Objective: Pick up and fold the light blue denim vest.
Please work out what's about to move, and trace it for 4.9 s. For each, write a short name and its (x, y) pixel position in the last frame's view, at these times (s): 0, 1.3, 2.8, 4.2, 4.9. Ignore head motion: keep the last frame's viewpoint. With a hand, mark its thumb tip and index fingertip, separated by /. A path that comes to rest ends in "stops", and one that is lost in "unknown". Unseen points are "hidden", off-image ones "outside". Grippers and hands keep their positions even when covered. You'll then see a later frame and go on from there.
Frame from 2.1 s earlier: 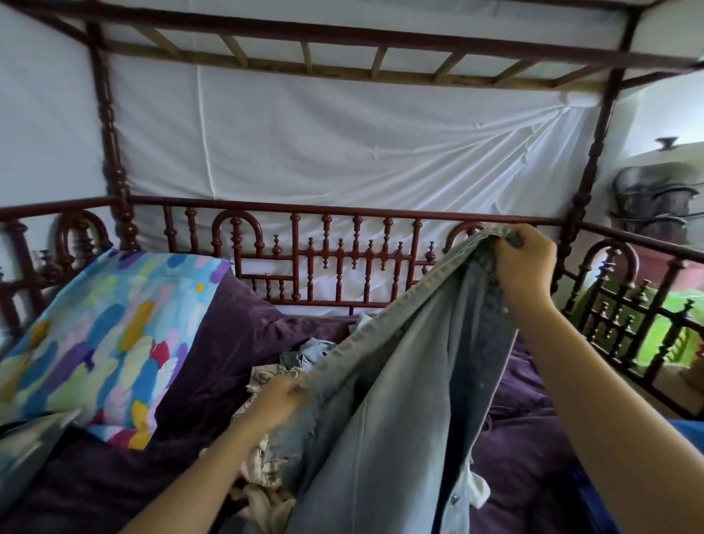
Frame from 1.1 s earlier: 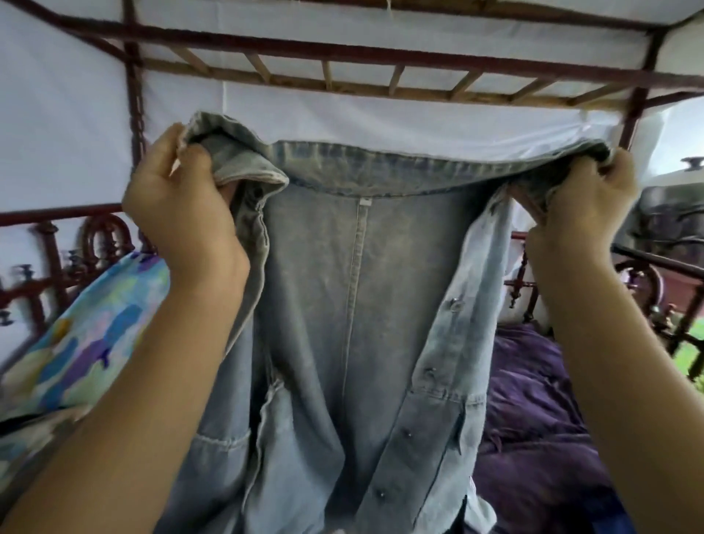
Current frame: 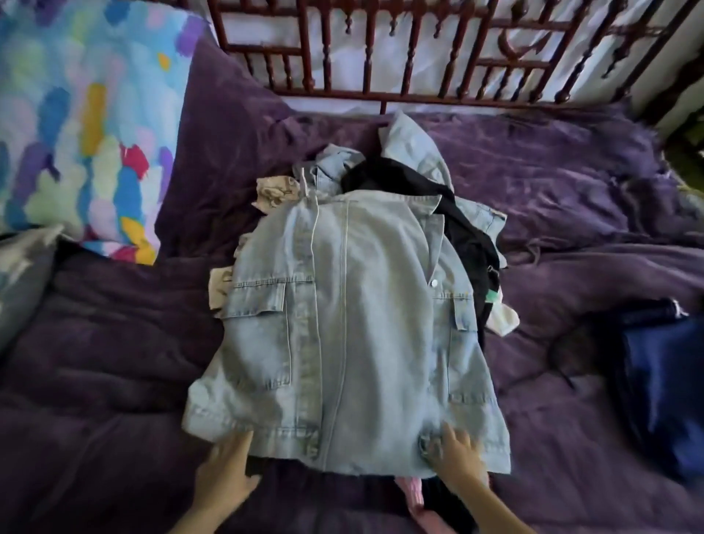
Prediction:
light blue denim vest: (352, 336) (341, 338) (332, 376) (325, 370) (320, 382)
left hand: (266, 472)/(253, 421) (254, 464)/(248, 407) (117, 505)/(143, 466) outside (223, 417)/(223, 414)
right hand: (428, 447)/(442, 419) (428, 476)/(437, 434) (508, 532)/(518, 532) (370, 506)/(368, 492) (324, 393)/(326, 407)

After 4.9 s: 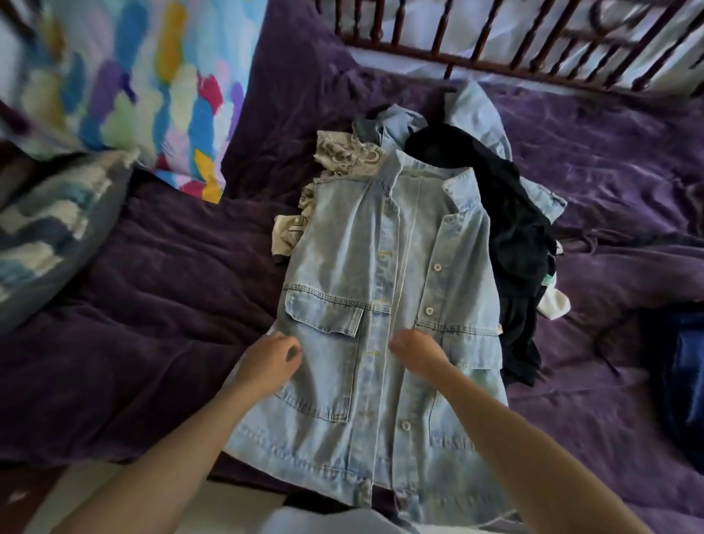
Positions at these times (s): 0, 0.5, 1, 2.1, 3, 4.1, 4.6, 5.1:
light blue denim vest: (391, 330) (388, 287) (392, 259) (399, 270) (394, 311) (390, 310) (393, 307) (388, 315)
left hand: (299, 350)/(296, 347) (312, 237)/(307, 227) (332, 193)/(332, 195) (355, 409)/(346, 426) (359, 458)/(362, 413) (324, 448)/(332, 436) (330, 452)/(348, 440) (326, 459)/(345, 448)
right hand: (394, 341)/(392, 354) (389, 196)/(406, 189) (412, 158)/(416, 162) (451, 160)/(449, 167) (392, 466)/(396, 435) (410, 455)/(396, 423) (408, 513)/(407, 490) (389, 502)/(390, 476)

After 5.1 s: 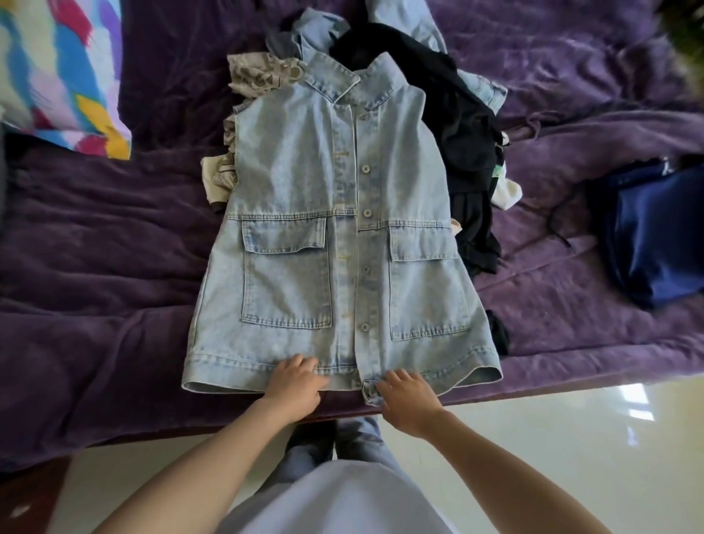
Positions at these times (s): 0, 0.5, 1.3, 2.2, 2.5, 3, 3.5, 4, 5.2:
light blue denim vest: (347, 237) (346, 240) (362, 195) (354, 180) (364, 167) (369, 183) (364, 189) (358, 197) (358, 224)
left hand: (314, 384)/(332, 371) (337, 326)/(335, 329) (390, 129)/(383, 117) (377, 72)/(347, 66) (377, 61)/(380, 54) (373, 61)/(340, 38) (348, 101)/(326, 75) (283, 111)/(270, 92) (269, 213)/(259, 179)
right hand: (382, 405)/(380, 384) (417, 324)/(427, 310) (441, 129)/(443, 128) (379, 173)/(377, 156) (416, 121)/(417, 128) (464, 96)/(476, 100) (435, 121)/(449, 116) (401, 105)/(409, 95) (438, 215)/(419, 197)

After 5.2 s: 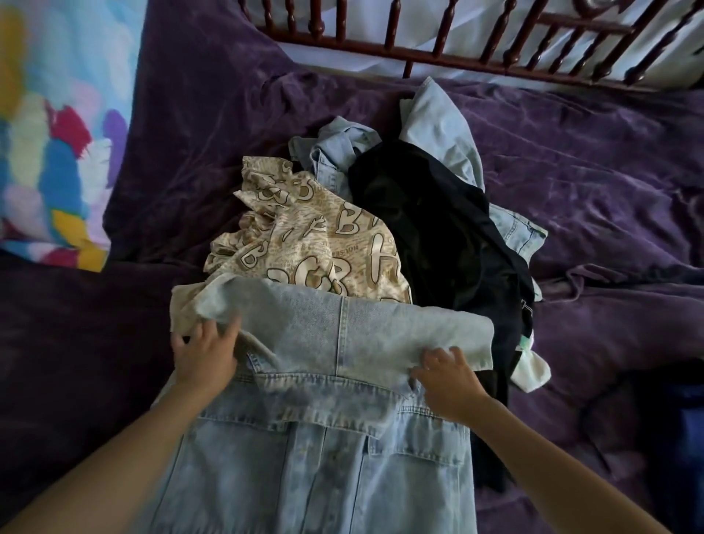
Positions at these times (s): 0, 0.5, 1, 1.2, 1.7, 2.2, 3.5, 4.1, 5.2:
light blue denim vest: (330, 407) (327, 406) (321, 401) (322, 402) (297, 503) (301, 515) (298, 503) (299, 502) outside
left hand: (228, 371)/(228, 323) (221, 277)/(211, 265) (203, 256)/(195, 247) (244, 305)/(272, 259) (179, 401)/(195, 381) outside/(192, 456) (233, 372)/(234, 333) (208, 388)/(230, 342) outside
right hand: (433, 414)/(414, 378) (445, 320)/(441, 298) (454, 325)/(461, 320) (465, 332)/(466, 320) (519, 454)/(520, 447) outside/(448, 519) (439, 428)/(430, 396) (454, 455)/(434, 401) outside

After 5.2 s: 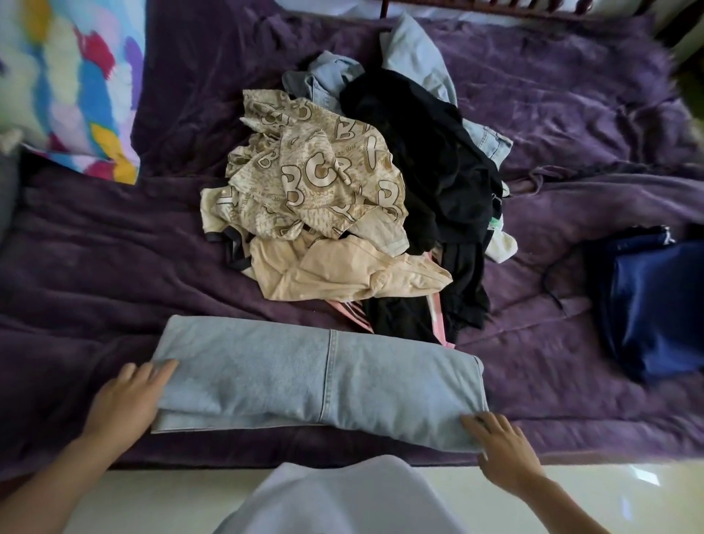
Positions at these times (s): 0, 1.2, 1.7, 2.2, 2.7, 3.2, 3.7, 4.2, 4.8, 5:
light blue denim vest: (324, 380) (281, 377) (217, 369) (215, 366) (226, 362) (229, 348) (384, 332) outside outside outside
left hand: (127, 410)/(159, 378) (288, 425)/(292, 373) (98, 329)/(165, 317) (166, 357)/(152, 364) (207, 475)/(210, 375) (210, 429)/(213, 344) (334, 328)/(359, 314) outside outside outside
right hand: (483, 473)/(460, 420) (358, 321)/(365, 320) (179, 389)/(195, 348) (256, 414)/(264, 377) (281, 437)/(259, 368) (287, 382)/(267, 340) (430, 365)/(416, 316) outside outside outside

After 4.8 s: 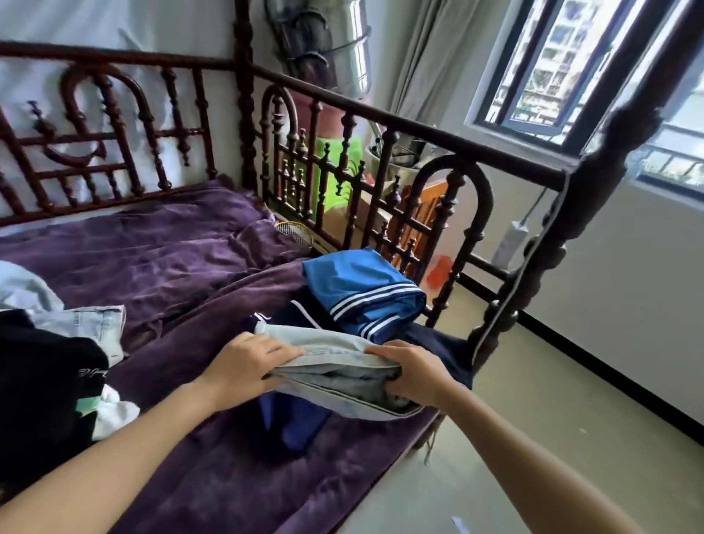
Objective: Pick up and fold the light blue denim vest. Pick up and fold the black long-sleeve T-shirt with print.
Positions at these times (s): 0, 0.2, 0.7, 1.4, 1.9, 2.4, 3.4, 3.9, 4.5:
light blue denim vest: (336, 369) (348, 305) (378, 254) (393, 255) hidden hidden hidden hidden hidden
black long-sleeve T-shirt with print: (39, 385) (39, 385) (39, 385) (39, 385) (39, 385) (39, 385) (39, 385) outside outside
left hand: (293, 377)/(304, 348) (313, 315)/(319, 295) (373, 311)/(366, 283) (243, 328)/(216, 306) outside unknown
right hand: (386, 379)/(361, 342) (391, 322)/(368, 294) (409, 282)/(393, 257) (288, 285)/(283, 276) outside outside outside (10, 454)/(4, 457) outside

